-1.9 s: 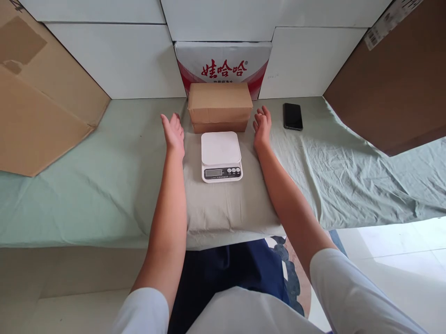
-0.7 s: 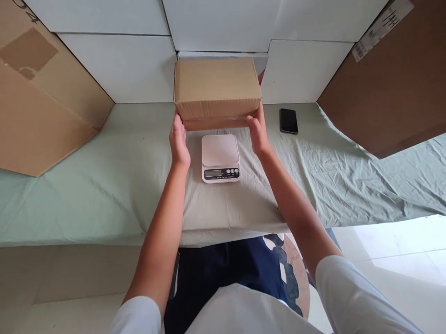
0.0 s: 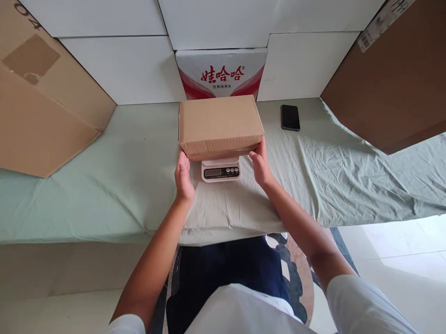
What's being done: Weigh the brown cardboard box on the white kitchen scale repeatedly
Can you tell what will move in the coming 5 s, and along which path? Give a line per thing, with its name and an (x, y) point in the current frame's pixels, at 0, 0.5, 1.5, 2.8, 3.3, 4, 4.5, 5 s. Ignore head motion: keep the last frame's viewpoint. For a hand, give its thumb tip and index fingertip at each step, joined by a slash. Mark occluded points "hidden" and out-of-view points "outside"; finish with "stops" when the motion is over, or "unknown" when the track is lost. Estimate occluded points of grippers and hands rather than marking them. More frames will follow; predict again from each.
left hand: (181, 164)/(183, 142) (181, 164)/(185, 144) (179, 161)/(185, 142) (166, 160)/(175, 141) (163, 159)/(174, 140) (166, 158)/(176, 140) (165, 157)/(176, 140) (175, 154)/(180, 137)
right hand: (249, 153)/(253, 127) (249, 153)/(252, 130) (249, 151)/(251, 130) (261, 145)/(263, 128) (262, 143)/(261, 129) (264, 141)/(261, 127) (262, 140)/(259, 129) (264, 137)/(261, 127)

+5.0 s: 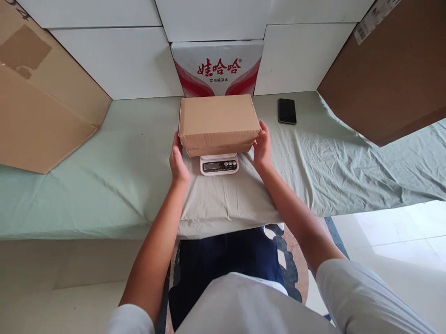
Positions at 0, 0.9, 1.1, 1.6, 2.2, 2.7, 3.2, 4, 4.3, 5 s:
small brown cardboard box: (219, 125) (219, 125) (219, 125) (219, 125) (219, 125) (219, 125) (219, 125) (219, 125) (220, 125) (214, 99)
left hand: (174, 148)/(178, 131) (172, 150)/(182, 132) (172, 150)/(181, 131) (171, 149)/(183, 132) (168, 151)/(180, 135) (164, 152)/(178, 137) (166, 151)/(180, 137) (168, 152)/(181, 137) (171, 152)/(186, 139) (168, 120)/(180, 115)
right hand: (262, 130)/(259, 121) (257, 129)/(252, 122) (256, 128)/(251, 122) (256, 131)/(250, 123) (258, 130)/(251, 124) (263, 130)/(255, 121) (264, 130)/(255, 122) (264, 130)/(255, 122) (262, 132)/(253, 123) (252, 116)/(248, 101)

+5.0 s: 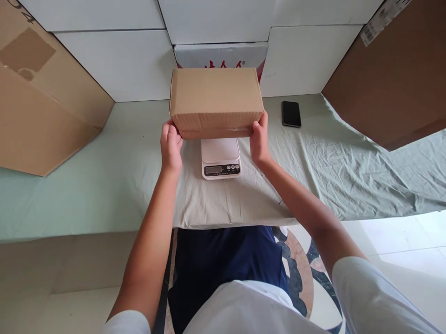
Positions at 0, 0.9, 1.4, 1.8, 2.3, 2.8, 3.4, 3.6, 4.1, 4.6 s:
small brown cardboard box: (217, 102) (215, 108) (215, 108) (215, 108) (215, 108) (212, 84) (218, 126) stops
left hand: (170, 123)/(182, 118) (176, 116)/(189, 110) (162, 115)/(177, 110) (171, 117)/(183, 113) (178, 116)/(189, 113) (180, 122)/(181, 102) (180, 160)/(183, 139) (179, 162)/(182, 143) stops
right hand: (256, 120)/(252, 104) (242, 110)/(241, 103) (247, 112)/(249, 106) (243, 114)/(241, 107) (241, 115)/(235, 113) (249, 108)/(245, 88) (253, 152)/(250, 130) (251, 152)/(250, 131) (254, 148)/(249, 131) (255, 148)/(250, 131)

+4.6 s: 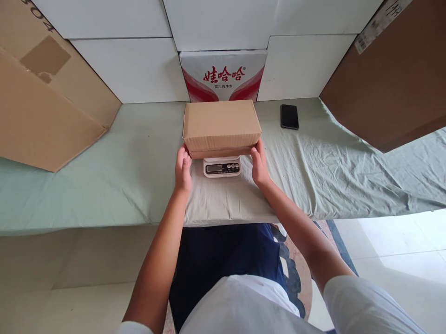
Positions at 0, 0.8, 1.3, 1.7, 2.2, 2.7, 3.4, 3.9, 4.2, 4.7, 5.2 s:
small brown cardboard box: (222, 129) (222, 129) (222, 129) (222, 129) (222, 129) (222, 129) (222, 129) (222, 129) (222, 129) (221, 129) (221, 102)
left hand: (184, 159)/(188, 142) (178, 157)/(184, 140) (175, 156)/(181, 140) (175, 156)/(181, 139) (177, 155)/(183, 139) (178, 155)/(184, 140) (179, 155)/(185, 140) (184, 153)/(185, 140) (181, 154)/(186, 139) (180, 156)/(187, 138) (169, 130)/(185, 116)
right hand: (254, 147)/(249, 132) (264, 144)/(263, 131) (265, 142)/(259, 133) (263, 141)/(255, 135) (264, 140)/(253, 137) (263, 140)/(252, 139) (263, 140)/(253, 139) (260, 142)/(252, 138) (261, 142)/(252, 137) (254, 144)/(249, 137) (249, 126)/(251, 110)

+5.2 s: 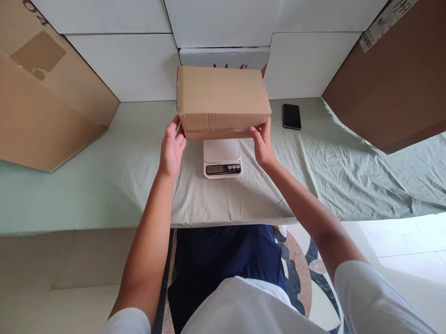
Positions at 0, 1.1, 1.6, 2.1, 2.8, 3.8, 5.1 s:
small brown cardboard box: (223, 102) (221, 109) (222, 110) (222, 110) (219, 107) (224, 124) (224, 129)
left hand: (168, 130)/(186, 116) (180, 118)/(191, 112) (172, 119)/(184, 113) (185, 120)/(194, 114) (183, 118)/(192, 113) (179, 159)/(194, 140) (181, 158)/(195, 140)
right hand: (252, 127)/(253, 110) (245, 118)/(249, 110) (250, 116)/(254, 112) (244, 119)/(241, 116) (241, 120)/(239, 111) (255, 150)/(253, 130) (253, 150)/(251, 133)

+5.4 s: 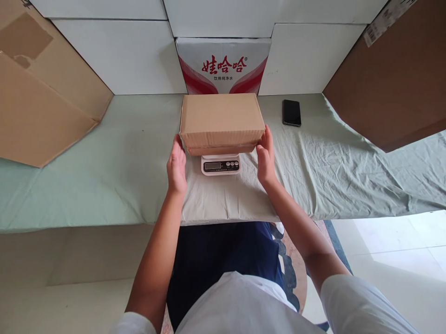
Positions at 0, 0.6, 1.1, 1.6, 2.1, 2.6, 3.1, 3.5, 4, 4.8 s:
small brown cardboard box: (222, 123) (222, 123) (222, 123) (222, 123) (222, 123) (222, 123) (222, 124) (222, 124) (224, 118) (217, 99)
right hand: (259, 145)/(262, 125) (263, 144)/(264, 127) (261, 144)/(260, 127) (263, 143)/(258, 127) (261, 143)/(256, 129) (261, 143)/(254, 130) (260, 143)/(254, 130) (259, 144)/(252, 132) (257, 144)/(258, 140) (243, 107)/(242, 98)

